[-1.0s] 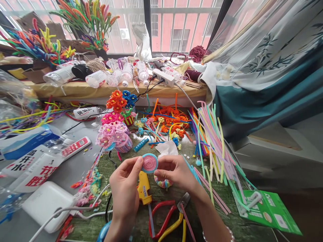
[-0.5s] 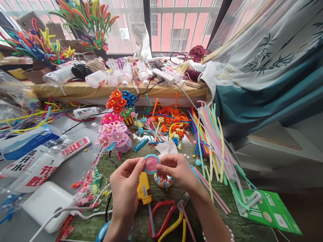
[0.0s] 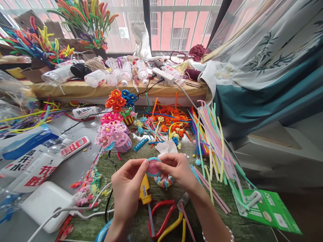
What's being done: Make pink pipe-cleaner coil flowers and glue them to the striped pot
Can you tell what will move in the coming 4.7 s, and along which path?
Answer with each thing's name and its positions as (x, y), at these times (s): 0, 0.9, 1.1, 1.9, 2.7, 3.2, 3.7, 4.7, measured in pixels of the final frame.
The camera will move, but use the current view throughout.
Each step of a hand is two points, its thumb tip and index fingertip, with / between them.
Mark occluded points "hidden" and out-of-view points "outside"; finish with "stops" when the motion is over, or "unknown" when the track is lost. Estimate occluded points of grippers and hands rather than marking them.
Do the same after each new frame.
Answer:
left hand: (151, 163)/(148, 163) (148, 165)/(152, 160) (148, 166)/(153, 160) (148, 168)/(150, 159) (148, 168)/(151, 159) (146, 165)/(148, 156) (147, 167)/(149, 161) (143, 164)/(143, 159)
right hand: (154, 165)/(153, 166) (155, 163)/(155, 165) (155, 162)/(155, 165) (154, 163)/(154, 165) (155, 166)/(154, 165) (154, 167)/(154, 167) (154, 166)/(155, 166) (156, 167)/(154, 159)

